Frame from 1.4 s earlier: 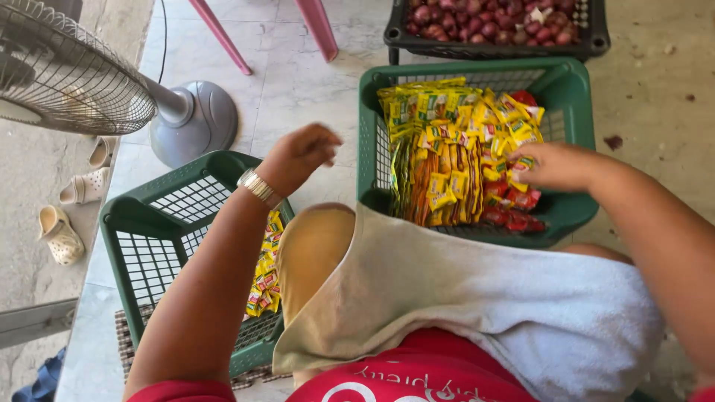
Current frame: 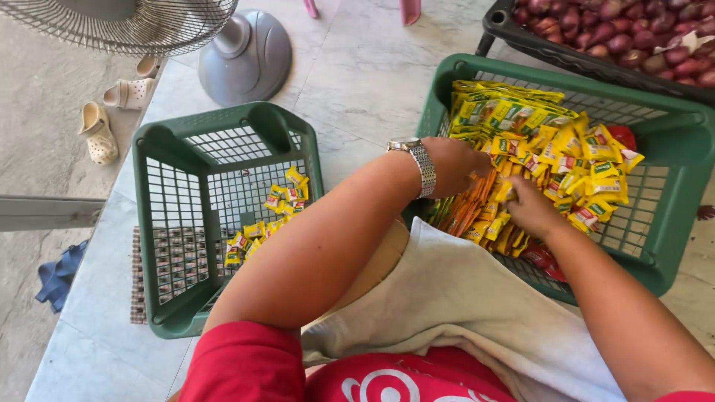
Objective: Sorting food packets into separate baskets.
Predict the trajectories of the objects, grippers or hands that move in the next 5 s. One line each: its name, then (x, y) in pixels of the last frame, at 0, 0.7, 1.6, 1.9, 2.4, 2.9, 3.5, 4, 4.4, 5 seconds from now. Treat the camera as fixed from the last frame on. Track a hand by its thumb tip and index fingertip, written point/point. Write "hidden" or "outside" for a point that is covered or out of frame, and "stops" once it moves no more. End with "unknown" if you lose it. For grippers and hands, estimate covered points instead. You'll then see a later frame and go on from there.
small yellow seasoning packet: hidden hidden (470, 174) (473, 176) (487, 191) (364, 176) (297, 232) hidden hidden hidden
small yellow seasoning packet with green logo: (504, 192) (502, 175) (489, 221) (526, 173) (510, 179) (537, 175) (504, 174) (343, 193) (309, 215) hidden
left hand: (474, 187)/(488, 173) (484, 176)/(493, 166) (474, 163)/(479, 167) (478, 161)/(484, 165) (496, 177)/(515, 156) (365, 175)/(367, 159) (287, 237)/(297, 225) (325, 227)/(325, 196) (306, 225)/(305, 211) (369, 175)/(382, 153)
right hand: (506, 203)/(500, 182) (517, 162)/(490, 169) (500, 230)/(488, 212) (514, 184)/(509, 170) (524, 184)/(510, 161) (532, 177)/(523, 175) (492, 190)/(485, 172) (347, 210)/(324, 160) (332, 217)/(308, 155) (517, 166)/(519, 142)

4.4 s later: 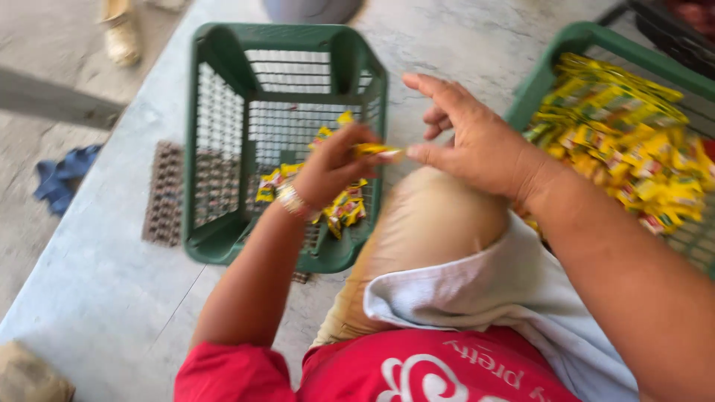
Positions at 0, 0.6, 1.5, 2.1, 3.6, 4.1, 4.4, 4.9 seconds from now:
small bunch of yellow seasoning packets: hidden hidden hidden (622, 121) (367, 163) (381, 191) (378, 184) hidden
left hand: (372, 161)/(374, 146) (491, 111)/(516, 88) (566, 152)/(585, 141) (582, 132)/(614, 100) (334, 168)/(337, 145) (329, 165)/(326, 154) (338, 175)/(334, 154) (370, 196)/(369, 165)
right hand: (420, 154)/(413, 78) (584, 155)/(593, 131) (567, 158)/(558, 145) (610, 126)/(632, 104) (370, 160)/(355, 135) (365, 169)/(355, 140) (367, 160)/(356, 143) (351, 125)/(344, 122)

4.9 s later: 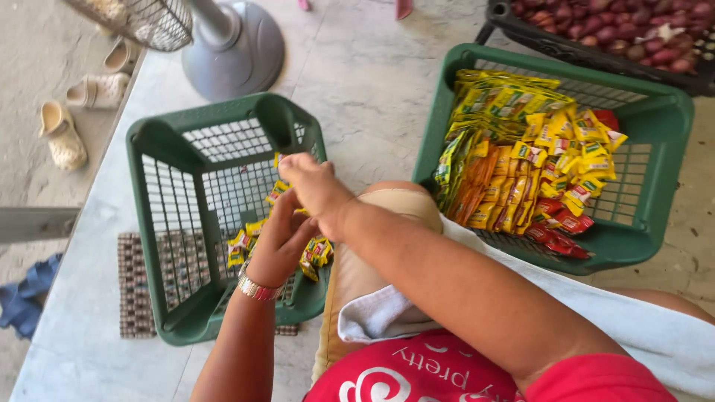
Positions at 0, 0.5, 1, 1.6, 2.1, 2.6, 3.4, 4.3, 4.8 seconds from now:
bunch of yellow seasoning packets: hidden hidden hidden hidden hidden hidden (486, 182) (471, 183) (518, 154)
left hand: (317, 223)/(310, 194) (306, 226)/(301, 196) (315, 208)/(320, 194) (324, 200)/(334, 194) (323, 200)/(334, 194) (321, 200)/(334, 194) (322, 198)/(333, 190) (479, 153)/(498, 146) (489, 163)/(507, 130)
right hand: (282, 163)/(278, 161) (282, 177)/(284, 154) (498, 136)/(501, 135) (472, 162)/(484, 133) (464, 174)/(472, 149) (463, 196)/(459, 170) (478, 198)/(479, 187) (484, 195)/(475, 185) (505, 162)/(503, 155)

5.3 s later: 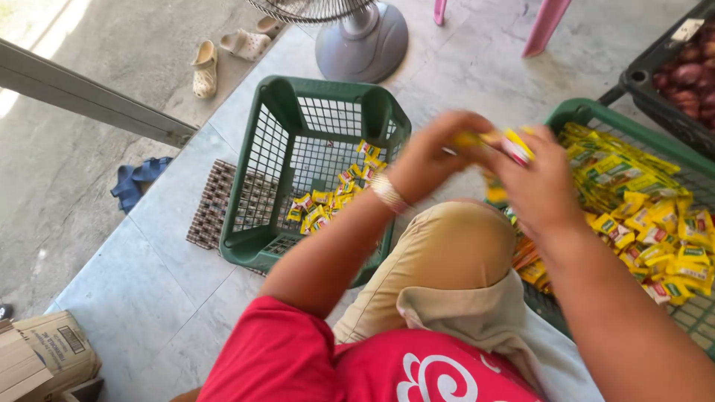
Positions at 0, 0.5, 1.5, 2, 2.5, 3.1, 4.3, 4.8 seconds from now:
bunch of yellow seasoning packets: (499, 148) (409, 156) (392, 180) (402, 168) (389, 165) (388, 167) (398, 161) (379, 161)
left hand: (477, 156)/(485, 128) (361, 177)/(364, 159) (368, 177)/(373, 158) (351, 183)/(351, 163) (380, 184)/(379, 160) (380, 193)/(378, 170) (368, 179)/(370, 176) (366, 181)/(367, 161)
right hand: (481, 152)/(486, 144) (396, 151)/(392, 146) (385, 187)/(376, 175) (387, 167)/(379, 161) (378, 165)/(368, 153) (388, 177)/(368, 145) (396, 136)/(385, 140) (376, 171)/(369, 141)

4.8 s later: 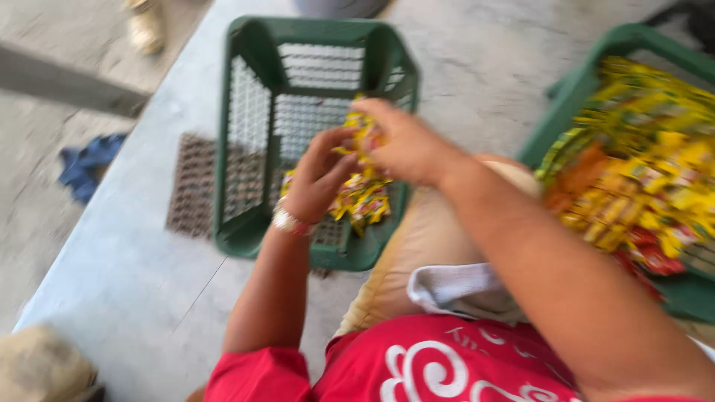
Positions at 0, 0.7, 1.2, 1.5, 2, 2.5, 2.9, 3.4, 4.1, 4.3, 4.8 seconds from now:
handful of yellow seasoning packets: hidden outside (704, 211) (700, 206) (714, 201) outside outside outside (534, 63) (428, 131) (386, 152)
left hand: (354, 159)/(353, 135) (346, 177)/(350, 164) (574, 81)/(595, 65) (678, 133)/(709, 127) (648, 152)/(661, 151) (647, 154)/(660, 150) (677, 164)/(705, 145) (664, 124)/(673, 110) (370, 153)/(361, 151) (363, 157)/(360, 152) (371, 144)/(373, 131)
right hand: (365, 147)/(354, 111) (520, 129)/(521, 113) (662, 236)/outside (659, 242)/(703, 204) (669, 241)/(688, 204) outside outside (700, 173)/outside (489, 67)/(488, 45) (400, 120)/(399, 105) (381, 153)/(379, 131)

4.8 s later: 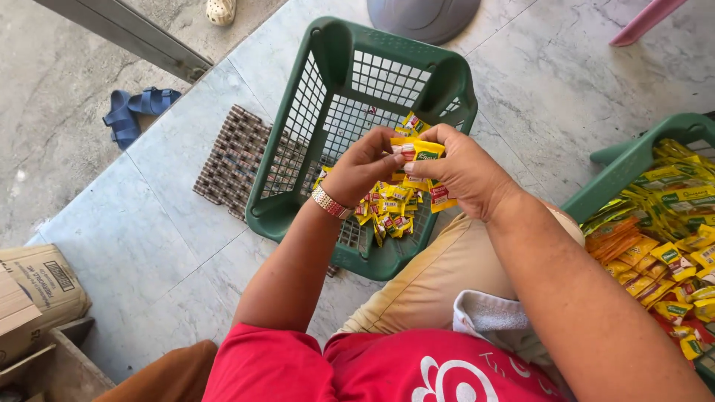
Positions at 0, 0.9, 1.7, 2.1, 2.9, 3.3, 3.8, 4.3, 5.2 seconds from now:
left hand: (402, 156)/(406, 145) (411, 173)/(415, 153) (412, 179)/(417, 166) (409, 180)/(412, 174) (446, 160)/(459, 146) (712, 224)/outside (634, 249)/(648, 247) (619, 235)/(626, 231) (615, 233)/(623, 226)
right hand: (411, 167)/(413, 146) (415, 171)/(403, 140) (416, 159)/(411, 134) (413, 153)/(415, 134) (639, 308)/(648, 307) (642, 314)/(645, 311) (603, 313)/(606, 305) (638, 310)/(657, 293) (635, 315)/(637, 296)

